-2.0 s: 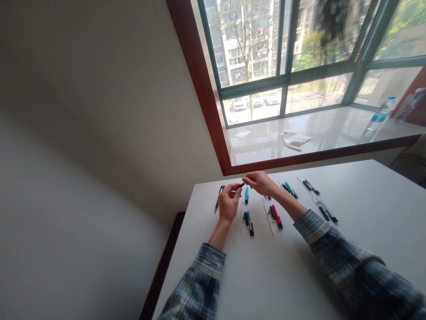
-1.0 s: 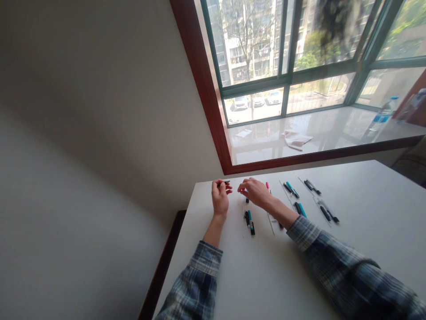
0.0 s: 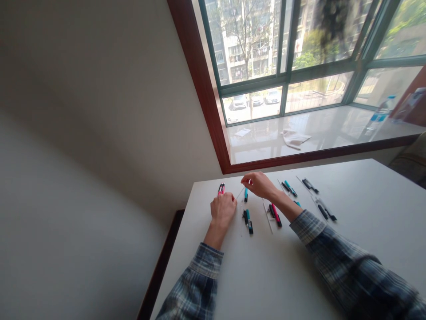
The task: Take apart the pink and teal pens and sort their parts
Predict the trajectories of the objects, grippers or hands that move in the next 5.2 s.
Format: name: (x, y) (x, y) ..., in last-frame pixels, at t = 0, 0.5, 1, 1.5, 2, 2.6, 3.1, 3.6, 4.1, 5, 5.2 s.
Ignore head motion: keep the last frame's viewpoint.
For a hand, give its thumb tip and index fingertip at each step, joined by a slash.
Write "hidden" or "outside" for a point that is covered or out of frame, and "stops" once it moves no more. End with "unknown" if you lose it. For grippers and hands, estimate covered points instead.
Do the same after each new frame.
teal pen barrel: (246, 195) (246, 195) (246, 195) (246, 195) (251, 196) (254, 190) stops
thin pen ink refill: (240, 193) (241, 182) (243, 176) hidden hidden hidden (246, 177) (251, 175) (266, 196) (269, 192) (270, 192)
left hand: (234, 200)/(234, 202) (237, 191)/(237, 194) (237, 196)/(242, 193) (238, 196)/(242, 194) (238, 195)/(241, 193) (237, 193)/(239, 188) (240, 187)/(239, 187) (231, 183)/(232, 183) (259, 186)/(254, 185) (266, 187)/(261, 184) (267, 188)/(263, 185)
right hand: (245, 182)/(242, 184) (237, 182)/(239, 186) (244, 179)/(242, 184) (246, 191)/(246, 187) (245, 192)/(246, 187) (243, 190)/(244, 188) (236, 186)/(238, 191) (255, 179)/(251, 184) (274, 200)/(267, 201) (275, 197)/(269, 198) (275, 196)/(269, 199)

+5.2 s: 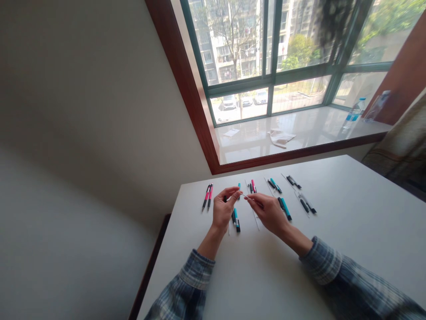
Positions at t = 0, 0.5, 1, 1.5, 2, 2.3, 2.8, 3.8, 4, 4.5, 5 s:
black pen grip section: (226, 199) (231, 200) (233, 200) (235, 200) (237, 201) hidden hidden (229, 211) stops
teal pen barrel: (239, 189) (239, 189) (239, 189) (239, 189) (239, 189) (239, 189) (239, 189) (247, 200) stops
thin pen ink refill: (245, 196) (247, 196) (252, 193) (257, 193) (264, 193) (268, 193) stops
left hand: (242, 192)/(240, 189) (248, 195)/(243, 193) (240, 193)/(235, 188) (229, 198)/(229, 199) (253, 198)/(251, 200) (243, 196)/(238, 196) (239, 193)/(236, 195) (246, 207)/(244, 206) stops
right hand: (249, 199)/(245, 202) (250, 200)/(248, 201) (253, 197)/(252, 198) (251, 197)/(251, 198) (252, 194)/(252, 198) (256, 193)/(256, 198) (257, 193)/(255, 196) (258, 191)/(253, 191) (259, 190)/(255, 189) (257, 192)/(255, 192) (255, 193)/(251, 192)

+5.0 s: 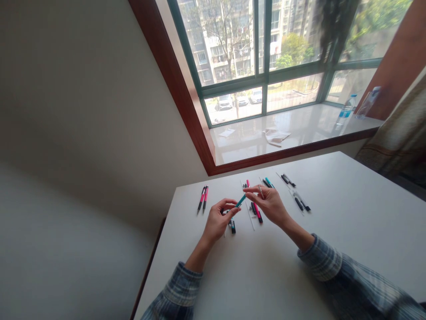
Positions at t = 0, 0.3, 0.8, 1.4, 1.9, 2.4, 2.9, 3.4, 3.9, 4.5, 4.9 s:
black pen grip section: (224, 212) (224, 213) (231, 219) (230, 217) (228, 214) (217, 205) (213, 196) (211, 193) (212, 187) (214, 188) (223, 192)
teal pen barrel: (241, 201) (240, 201) (247, 210) (245, 210) (242, 200) (241, 198) (236, 202) stops
thin pen ink refill: (262, 190) (263, 183) (256, 187) (250, 196) (241, 187) (239, 188) (230, 192) (231, 191) (225, 195) (227, 196) (231, 198)
left hand: (241, 208)/(239, 206) (243, 209)/(240, 208) (249, 216)/(246, 216) (248, 214)/(247, 206) (247, 209)/(245, 204) (221, 201)/(219, 198) (217, 191)/(212, 189) (217, 192)/(214, 190) (212, 188)/(212, 183) (213, 189)/(214, 183) (222, 193)/(223, 187)
right hand: (247, 194)/(244, 192) (259, 183)/(251, 185) (257, 181)/(249, 188) (241, 201)/(233, 191) (240, 201)/(236, 199) (240, 202)/(235, 199) (236, 207)/(231, 205) (237, 205)/(233, 204) (236, 207)/(232, 210) (238, 207)/(232, 208) (239, 207)/(231, 204)

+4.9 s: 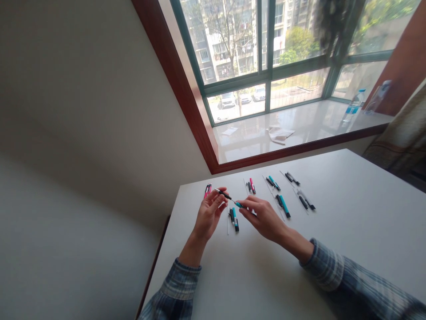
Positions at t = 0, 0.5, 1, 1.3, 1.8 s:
black pen grip section: (225, 195) (232, 198) (232, 200) stops
left hand: (224, 196)/(225, 190) (233, 201)/(233, 194) (234, 202)/(235, 198) (236, 203)/(236, 199) (238, 204)/(238, 201)
right hand: (241, 210)/(233, 207) (242, 208)/(235, 203) (242, 207)/(241, 208) (245, 204)/(240, 210) (242, 207)/(240, 214)

